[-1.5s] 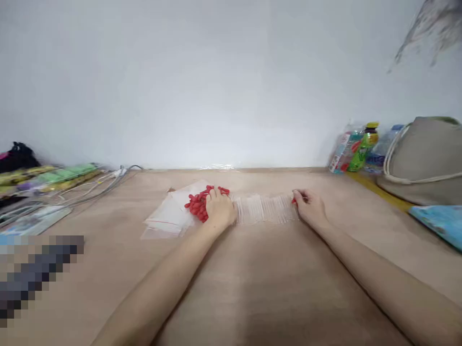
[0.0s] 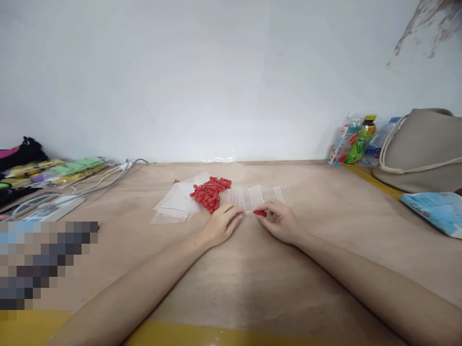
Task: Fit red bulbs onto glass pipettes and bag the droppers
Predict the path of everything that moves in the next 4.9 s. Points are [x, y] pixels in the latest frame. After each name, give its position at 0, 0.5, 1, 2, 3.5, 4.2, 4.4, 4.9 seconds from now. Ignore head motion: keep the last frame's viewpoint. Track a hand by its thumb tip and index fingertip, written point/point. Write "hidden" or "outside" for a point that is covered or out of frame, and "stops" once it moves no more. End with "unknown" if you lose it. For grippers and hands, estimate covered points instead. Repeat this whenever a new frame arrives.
red rubber bulb: [261, 212] [261, 214] [262, 216] [261, 213] [301, 175] [288, 186] [288, 188] [291, 190]
clear glass pipette: [244, 212] [244, 214] [249, 216] [249, 215] [301, 193] [294, 199] stops
left hand: [241, 216]/[246, 214] [242, 218]/[248, 214] [248, 219]/[254, 215] [248, 217]/[252, 212] [240, 213]/[240, 205] [241, 215]/[242, 211] stops
right hand: [261, 215]/[256, 213] [260, 218]/[255, 216] [262, 217]/[258, 218] [261, 216]/[259, 216] [296, 177]/[298, 175] [290, 191]/[295, 195] [289, 192]/[292, 197] [285, 188]/[286, 191]

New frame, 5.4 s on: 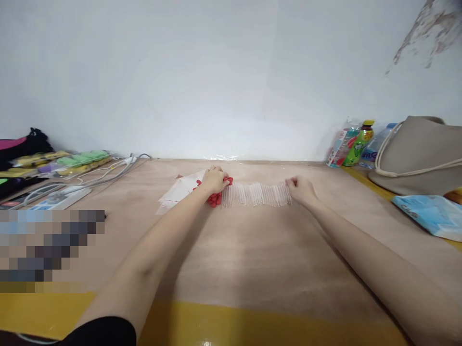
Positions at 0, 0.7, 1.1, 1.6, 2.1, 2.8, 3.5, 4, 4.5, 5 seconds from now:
red rubber bulb: hidden [244, 200] [246, 201] [247, 200] [250, 210] [250, 210] [296, 177] [290, 183] stops
clear glass pipette: [289, 192] [263, 200] [260, 206] [261, 206] [260, 212] [261, 214] [303, 186] [295, 193] stops
left hand: [230, 181]/[227, 180] [242, 204]/[251, 200] [248, 208]/[243, 204] [246, 207]/[248, 201] [250, 213]/[253, 214] [253, 218]/[254, 217] [245, 211]/[248, 193] [245, 212]/[248, 197] stops
right hand: [286, 182]/[286, 187] [266, 206]/[263, 204] [262, 212]/[261, 212] [261, 212]/[260, 212] [261, 214]/[258, 217] [260, 216]/[262, 224] [301, 186]/[302, 185] [294, 193]/[293, 189] [293, 194]/[292, 197] [288, 195]/[296, 202]

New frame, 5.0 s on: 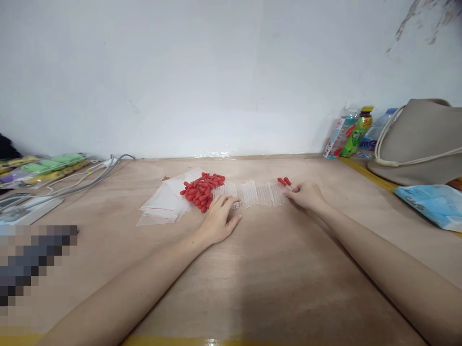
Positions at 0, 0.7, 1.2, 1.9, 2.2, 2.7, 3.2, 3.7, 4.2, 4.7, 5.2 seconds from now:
red rubber bulb: hidden hidden hidden hidden hidden hidden [207, 175] [225, 219] [222, 222] [236, 211] [233, 211]
clear glass pipette: hidden hidden hidden hidden hidden [268, 192] [247, 220] [249, 224] [251, 226] [255, 210] [251, 212]
left hand: [239, 216]/[242, 201] [239, 216]/[242, 202] [239, 216]/[242, 203] [239, 216]/[243, 204] [240, 216]/[243, 204] [212, 174]/[211, 173] [208, 170]/[207, 174] [229, 226]/[229, 225] [218, 220]/[228, 225] [239, 216]/[242, 210] [237, 214]/[240, 210]
right hand: [285, 192]/[294, 200] [296, 191]/[292, 190] [292, 189]/[289, 194] [291, 192]/[291, 197] [289, 190]/[289, 193] [274, 192]/[272, 193] [261, 220]/[260, 218] [263, 225]/[264, 221] [259, 226]/[260, 227] [263, 213]/[256, 209] [261, 218]/[252, 212]

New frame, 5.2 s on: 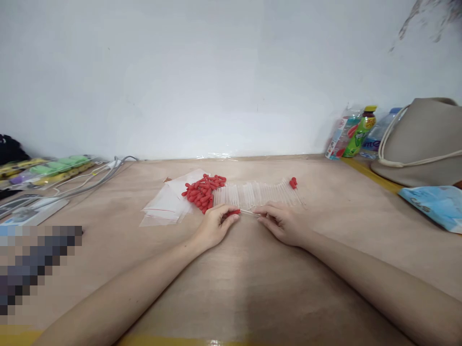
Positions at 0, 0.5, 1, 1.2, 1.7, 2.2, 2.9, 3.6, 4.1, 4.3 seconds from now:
red rubber bulb: [234, 212] [238, 222] [238, 226] [237, 227] [238, 227] [259, 189] [293, 183] stops
clear glass pipette: [252, 213] [253, 221] [253, 224] [253, 226] [252, 228] [276, 195] [299, 193] [298, 193] [299, 194] [301, 196]
left hand: [238, 215]/[240, 212] [241, 223]/[245, 224] [243, 228]/[244, 228] [244, 229]/[245, 227] [244, 230]/[246, 227] [242, 227]/[244, 210] [242, 227]/[245, 223] stops
right hand: [261, 219]/[253, 214] [260, 221]/[253, 222] [261, 223]/[254, 224] [259, 225]/[257, 230] [255, 226]/[261, 235] [276, 195]/[275, 199] [296, 190]/[297, 190] [292, 191]/[295, 194] [293, 196]/[297, 201] [295, 196]/[301, 203]

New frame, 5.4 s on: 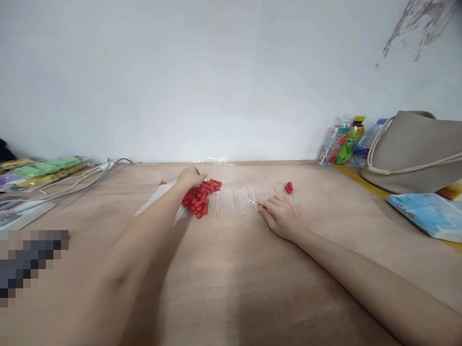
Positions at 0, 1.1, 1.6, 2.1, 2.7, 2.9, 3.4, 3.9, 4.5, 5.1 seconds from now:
red rubber bulb: [201, 181] [232, 215] [233, 222] [233, 225] [234, 231] [235, 231] [269, 187] [281, 185] [282, 186] [283, 188]
clear glass pipette: [258, 204] [251, 215] [250, 222] [250, 224] [249, 230] [249, 231] [283, 195] [289, 194] [289, 197] [290, 199]
left hand: [205, 176]/[199, 176] [235, 219]/[235, 217] [236, 223]/[238, 222] [239, 228]/[239, 227] [239, 234]/[242, 231] [240, 235]/[242, 231] [240, 233]/[239, 208] [240, 233]/[242, 211] [241, 233]/[243, 216] [241, 233]/[244, 223]
right hand: [261, 208]/[255, 206] [258, 218]/[253, 216] [256, 222]/[248, 221] [257, 224]/[251, 224] [250, 229]/[257, 241] [249, 228]/[252, 241] [279, 194]/[284, 206] [287, 192]/[290, 201] [286, 193]/[287, 197] [282, 198]/[284, 205]

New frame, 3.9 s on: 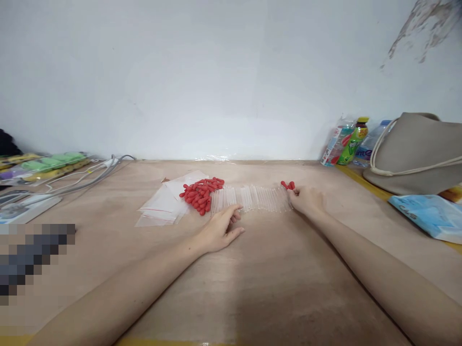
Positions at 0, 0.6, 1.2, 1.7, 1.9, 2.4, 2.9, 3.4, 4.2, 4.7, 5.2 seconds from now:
red rubber bulb: hidden hidden hidden hidden hidden [204, 184] [237, 206] [235, 209] [239, 220] [237, 224] [239, 225]
clear glass pipette: hidden hidden hidden [266, 198] [255, 201] [254, 204] [258, 205] [255, 210] [254, 218] [253, 223] [253, 224]
left hand: [243, 230]/[244, 209] [243, 230]/[246, 213] [243, 230]/[247, 220] [238, 219]/[238, 211] [218, 193]/[215, 192] [204, 184]/[202, 185] [232, 210]/[237, 205] [239, 213]/[241, 208] [242, 221]/[246, 222] [244, 227]/[245, 226] [244, 227]/[245, 226]
right hand: [289, 191]/[292, 200] [288, 192]/[289, 196] [285, 197]/[286, 203] [269, 199]/[271, 199] [262, 206]/[260, 203] [262, 206]/[258, 206] [267, 207]/[260, 205] [263, 214]/[256, 212] [260, 217]/[255, 218] [257, 222]/[260, 229] [252, 223]/[259, 233]

